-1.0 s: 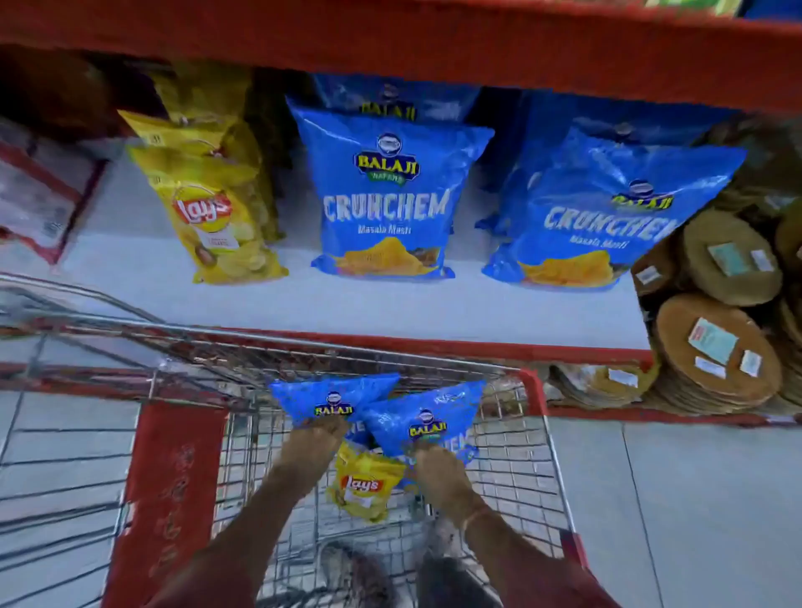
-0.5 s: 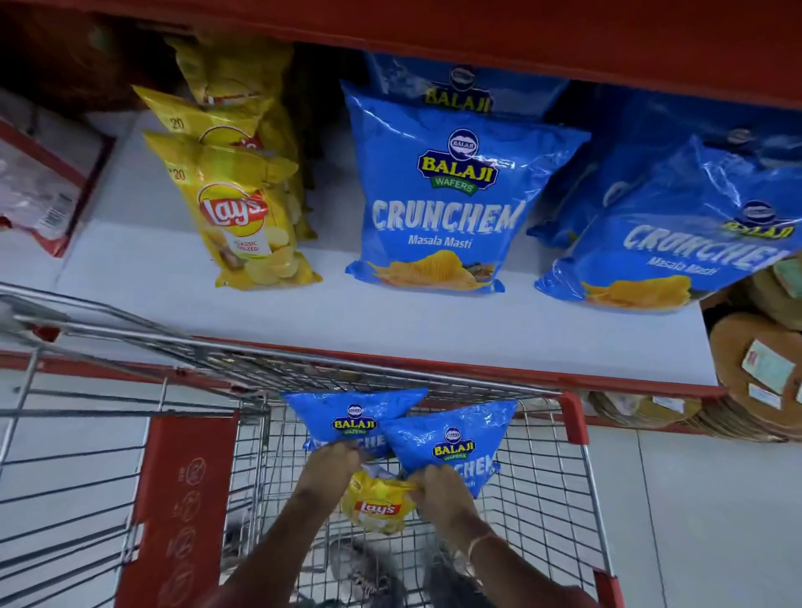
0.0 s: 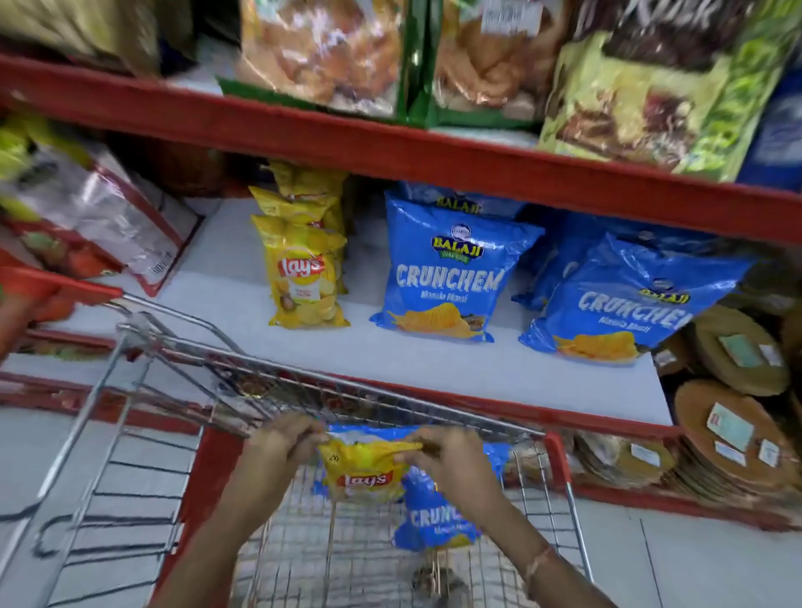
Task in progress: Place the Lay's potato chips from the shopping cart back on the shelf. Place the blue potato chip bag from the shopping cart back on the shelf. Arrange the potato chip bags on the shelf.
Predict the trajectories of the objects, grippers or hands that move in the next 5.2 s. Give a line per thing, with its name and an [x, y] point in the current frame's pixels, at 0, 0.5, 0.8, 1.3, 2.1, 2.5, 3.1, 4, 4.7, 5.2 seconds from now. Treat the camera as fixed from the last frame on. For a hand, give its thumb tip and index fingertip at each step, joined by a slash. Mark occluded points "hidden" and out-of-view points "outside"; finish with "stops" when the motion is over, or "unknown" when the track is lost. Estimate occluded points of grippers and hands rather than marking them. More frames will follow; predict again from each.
yellow Lay's chip bag: [366, 469] [327, 313] [330, 319] [321, 315] stops
blue Balaji Crunchem chip bag: [439, 508] [439, 508] [439, 508] [443, 494] [461, 486] [524, 378] [488, 349] [494, 342] stops
blue Balaji Crunchem chip bag: [363, 435] [363, 435] [363, 435] [363, 435] [363, 435] [363, 435] [363, 435] [370, 486] [582, 417] [666, 368]
left hand: [327, 435]/[326, 439] [264, 262]/[267, 260] [275, 281]/[262, 257] [387, 461]/[390, 438] [391, 449]/[387, 445] [425, 305]/[420, 281] [384, 347]/[379, 320] [316, 459]/[326, 455] [558, 382]/[541, 368] [619, 316]/[623, 310]
right hand: [395, 457]/[402, 455] [354, 281]/[359, 279] [368, 295]/[375, 272] [466, 463]/[466, 437] [531, 471]/[527, 455] [621, 304]/[621, 297] [523, 342]/[523, 324] [446, 459]/[433, 455] [755, 403]/[750, 383] outside

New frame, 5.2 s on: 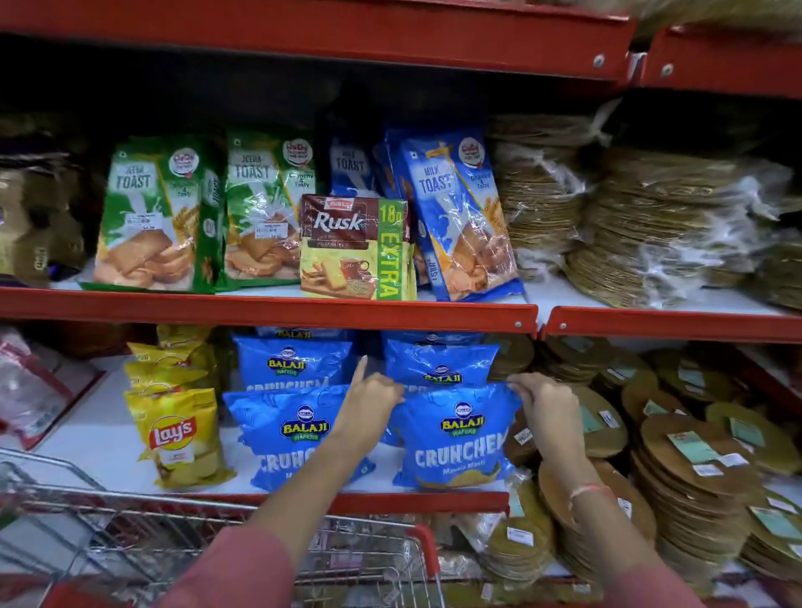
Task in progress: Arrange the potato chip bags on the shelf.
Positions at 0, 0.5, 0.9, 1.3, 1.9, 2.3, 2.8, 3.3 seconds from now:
blue Balaji Crunchem chip bag: [296, 435] [296, 435] [296, 435] [296, 435] [285, 440] [290, 440] [258, 436] [260, 434]
left hand: [387, 396]/[393, 392] [246, 391]/[252, 382] [95, 435]/[121, 412] [74, 414]/[94, 405] [241, 398]/[246, 364] [233, 380]/[242, 375] [236, 389]/[231, 355] [401, 420]/[399, 400]
right hand: [515, 389]/[510, 385] [322, 374]/[334, 361] [213, 404]/[214, 412] [190, 410]/[163, 410] [265, 391]/[319, 372] [348, 408]/[352, 408] [295, 409]/[331, 363] [464, 404]/[487, 383]

